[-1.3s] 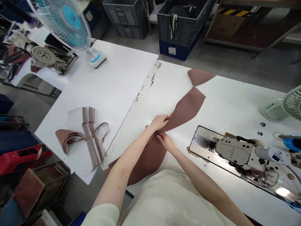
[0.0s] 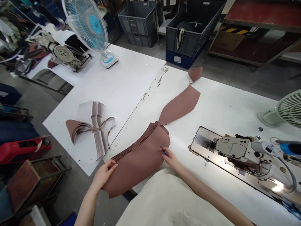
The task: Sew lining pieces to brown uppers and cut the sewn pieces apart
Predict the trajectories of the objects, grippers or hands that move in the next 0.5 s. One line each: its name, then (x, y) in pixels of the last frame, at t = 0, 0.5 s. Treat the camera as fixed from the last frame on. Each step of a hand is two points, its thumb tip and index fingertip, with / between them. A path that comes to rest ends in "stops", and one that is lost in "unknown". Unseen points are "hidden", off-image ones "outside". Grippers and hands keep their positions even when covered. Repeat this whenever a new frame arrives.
purple thread snips: (165, 152) (163, 134)
brown lined upper piece: (136, 163) (146, 154)
brown lined upper piece: (195, 73) (188, 77)
left hand: (119, 164)/(118, 166) (151, 121)/(150, 117)
right hand: (164, 153)/(161, 149) (163, 135)/(163, 140)

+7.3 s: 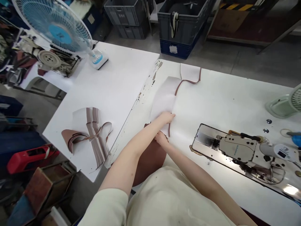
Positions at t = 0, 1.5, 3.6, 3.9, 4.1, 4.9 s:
purple thread snips: hidden (187, 134) hidden hidden (180, 137) (171, 153)
brown lined upper piece: (164, 104) (151, 160) (147, 164) (147, 164) (147, 164) hidden
brown lined upper piece: (190, 73) (175, 85) (163, 105) (170, 126) (155, 145) (136, 179)
brown lined upper piece: hidden hidden (181, 72) (184, 79) (187, 83) (167, 121)
left hand: (170, 119)/(174, 117) (131, 175)/(127, 166) (169, 125)/(170, 124) (159, 132)/(151, 127) (136, 167)/(129, 159) (110, 191)/(105, 191)
right hand: (154, 132)/(153, 135) (189, 128)/(180, 134) unknown

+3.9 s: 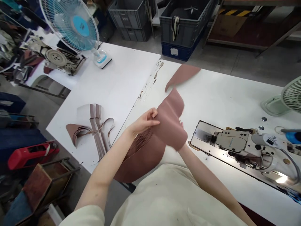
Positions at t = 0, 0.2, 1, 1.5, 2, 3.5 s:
purple thread snips: hidden (179, 129) (170, 146) (163, 139) (158, 133) (171, 152)
brown lined upper piece: (169, 121) (155, 138) (136, 172) (145, 158) (145, 158) hidden
brown lined upper piece: (182, 75) (185, 77) (167, 112) (167, 112) (175, 103) (132, 169)
brown lined upper piece: hidden hidden (186, 75) (186, 75) (186, 75) (166, 95)
left hand: (160, 122)/(152, 118) (138, 153)/(131, 147) (112, 180)/(106, 180) (141, 131)/(140, 126) (160, 121)/(158, 123) (111, 170)/(113, 170)
right hand: (180, 122)/(170, 123) (181, 121)/(174, 127) (163, 147)/(162, 144) (162, 138)/(163, 144) (158, 134)/(159, 139) (166, 152)/(165, 147)

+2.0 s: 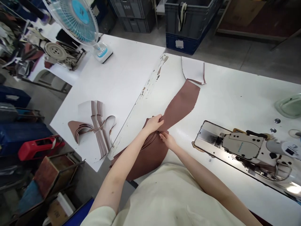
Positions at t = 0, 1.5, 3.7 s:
purple thread snips: (161, 133) (174, 154) hidden
brown lined upper piece: (181, 105) (133, 177) (132, 178)
brown lined upper piece: (193, 70) (170, 95) (172, 138)
brown lined upper piece: hidden (186, 65) (196, 76)
left hand: (162, 121)/(160, 122) (112, 171)/(115, 170) (154, 137)/(149, 132)
right hand: (160, 134)/(161, 139) (169, 153)/(168, 149) (197, 126)/(187, 130)

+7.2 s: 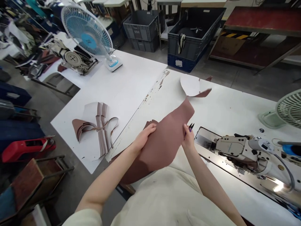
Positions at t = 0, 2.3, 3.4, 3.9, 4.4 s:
purple thread snips: (190, 127) (156, 134) stops
brown lined upper piece: (166, 137) (146, 157) stops
brown lined upper piece: (194, 87) (171, 107) (164, 104) (165, 104) (167, 106)
left hand: (155, 128)/(157, 131) (170, 123)/(171, 120) (164, 115)/(163, 112) (166, 117)/(165, 114) (169, 119)/(168, 116)
right hand: (186, 125)/(187, 129) (156, 133)/(155, 137) (157, 134)/(156, 138) unknown

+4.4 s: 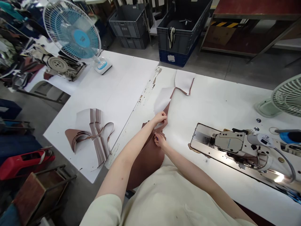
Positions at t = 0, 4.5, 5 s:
brown lined upper piece: (162, 105) (145, 162) (145, 162)
brown lined upper piece: (184, 82) (162, 106) (162, 107)
left hand: (165, 120)/(163, 117) (160, 125)/(163, 122) (161, 122)/(164, 119)

